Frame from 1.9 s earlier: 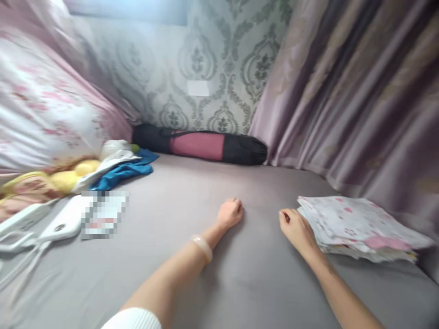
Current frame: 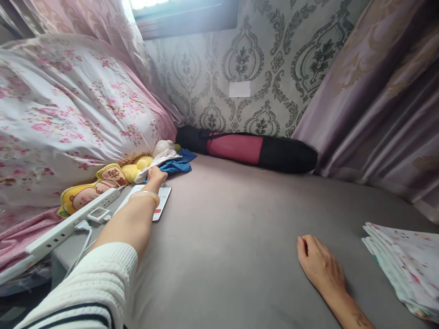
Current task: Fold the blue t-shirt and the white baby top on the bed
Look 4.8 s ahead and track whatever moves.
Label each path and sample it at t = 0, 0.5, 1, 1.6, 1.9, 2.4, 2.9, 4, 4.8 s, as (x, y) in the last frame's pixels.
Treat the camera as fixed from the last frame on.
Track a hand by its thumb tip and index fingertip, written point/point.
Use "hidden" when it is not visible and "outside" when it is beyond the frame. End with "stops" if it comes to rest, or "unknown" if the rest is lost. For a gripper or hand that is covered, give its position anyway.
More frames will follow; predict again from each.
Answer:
blue Pepsi t-shirt: (175, 164) (179, 164) (191, 167) (219, 179) (242, 190) (278, 203) (279, 206) (281, 235) (284, 243)
left hand: (167, 175)/(159, 172) (177, 170)/(176, 170) (211, 161)/(211, 166) (249, 166)/(241, 167) (270, 168)/(260, 171) (299, 165)/(291, 168) (250, 153)/(243, 159) (260, 197)/(266, 195) (261, 204)/(260, 204)
right hand: (301, 240)/(303, 249) (301, 240)/(304, 250) (300, 240)/(303, 249) (300, 240)/(303, 248) (294, 240)/(293, 246) (271, 216)/(270, 218) (319, 204)/(312, 204) (311, 234)/(310, 235) (315, 245)/(310, 246)

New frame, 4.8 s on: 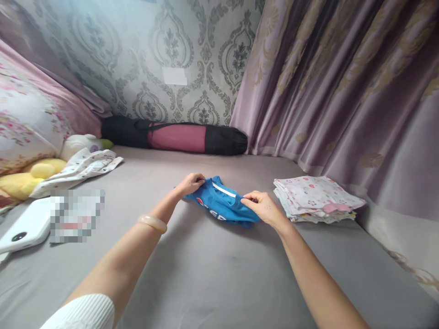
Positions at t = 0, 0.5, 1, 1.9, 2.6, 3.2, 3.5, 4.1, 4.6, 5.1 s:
blue Pepsi t-shirt: (221, 205) (222, 198) (215, 173) (215, 145) (206, 172) (213, 159) (214, 167) (215, 145) (212, 155) (214, 159)
left hand: (206, 182)/(206, 183) (195, 172)/(194, 171) (171, 114)/(169, 115) (186, 89)/(184, 92) (196, 98)/(188, 103) (196, 103)/(190, 107) (194, 96)/(188, 100) (180, 86)/(182, 88) (172, 97)/(181, 97) (186, 96)/(183, 96)
right hand: (242, 199)/(240, 202) (253, 177)/(252, 177) (266, 136)/(263, 133) (266, 100)/(262, 104) (240, 109)/(240, 115) (249, 106)/(247, 110) (251, 102)/(250, 106) (260, 97)/(256, 98) (255, 108)/(250, 108) (255, 101)/(254, 104)

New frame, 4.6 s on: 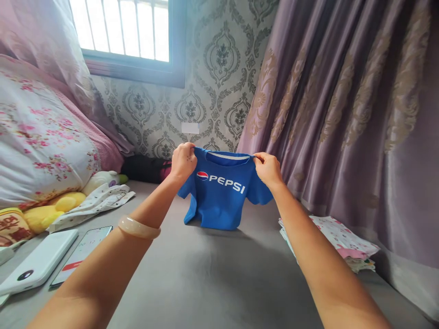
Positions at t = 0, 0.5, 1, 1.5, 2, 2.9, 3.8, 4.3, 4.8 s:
blue Pepsi t-shirt: (219, 194) (222, 198) (218, 206) (216, 239) (212, 257) (212, 258) (211, 261) (209, 254) (209, 252)
left hand: (193, 149)/(199, 149) (203, 150)/(201, 150) (196, 141)/(197, 139) (189, 136)/(190, 132) (200, 186)/(201, 185) (203, 194)/(203, 194) (202, 201)/(201, 202) (194, 200)/(191, 206) (186, 205)/(183, 207)
right hand: (254, 158)/(250, 157) (254, 155)/(253, 155) (266, 148)/(264, 146) (280, 150)/(277, 146) (244, 192)/(242, 191) (234, 199)/(233, 198) (230, 204)/(228, 205) (243, 208)/(244, 214) (242, 216)/(237, 211)

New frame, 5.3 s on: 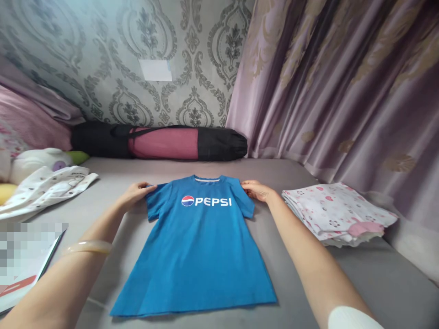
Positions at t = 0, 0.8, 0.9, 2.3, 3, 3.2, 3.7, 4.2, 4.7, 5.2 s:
blue Pepsi t-shirt: (200, 236) (202, 235) (202, 234) (203, 236) (196, 233) (196, 235) (202, 240) stops
left hand: (159, 186)/(155, 189) (155, 194)/(159, 192) (154, 193)/(159, 191) (152, 195)/(154, 187) (151, 193)/(150, 189) (148, 193)/(145, 191) (141, 240)/(139, 237) (141, 294)/(113, 312) (142, 281)/(128, 281) (252, 292)/(254, 289)
right hand: (239, 188)/(240, 188) (253, 188)/(251, 190) (253, 188)/(251, 189) (214, 188)/(220, 179) (206, 231)/(210, 211) (216, 265)/(215, 237) (262, 259)/(253, 257) (258, 274)/(273, 292) (265, 283)/(281, 301) (257, 215)/(250, 209)

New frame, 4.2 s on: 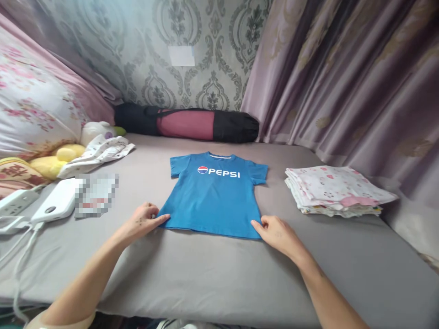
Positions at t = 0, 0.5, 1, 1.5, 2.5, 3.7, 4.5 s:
left hand: (172, 215)/(154, 223) (172, 211)/(162, 211) (249, 228)/(250, 229) (260, 241)/(270, 231) (241, 217)/(231, 199) (220, 193)/(215, 182) (198, 177)/(200, 173)
right hand: (255, 221)/(265, 233) (260, 227)/(271, 239) (260, 184)/(255, 179) (263, 178)/(257, 179) (229, 173)/(235, 166) (237, 213)/(235, 198) (261, 211)/(252, 206)

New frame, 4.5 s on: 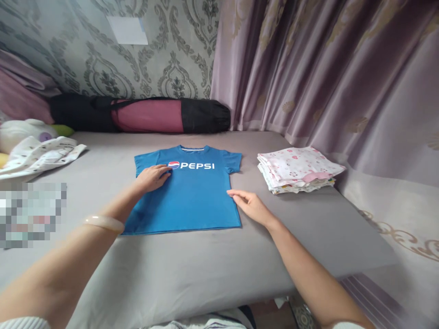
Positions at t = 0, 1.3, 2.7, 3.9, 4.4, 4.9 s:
left hand: (169, 174)/(172, 169) (242, 165)/(239, 162) (209, 155)/(205, 155) (206, 156)/(206, 148) (206, 160)/(210, 150) (208, 162)/(213, 161)
right hand: (234, 198)/(225, 195) (229, 210)/(234, 215) (229, 222)/(221, 218) (219, 221)/(218, 229) stops

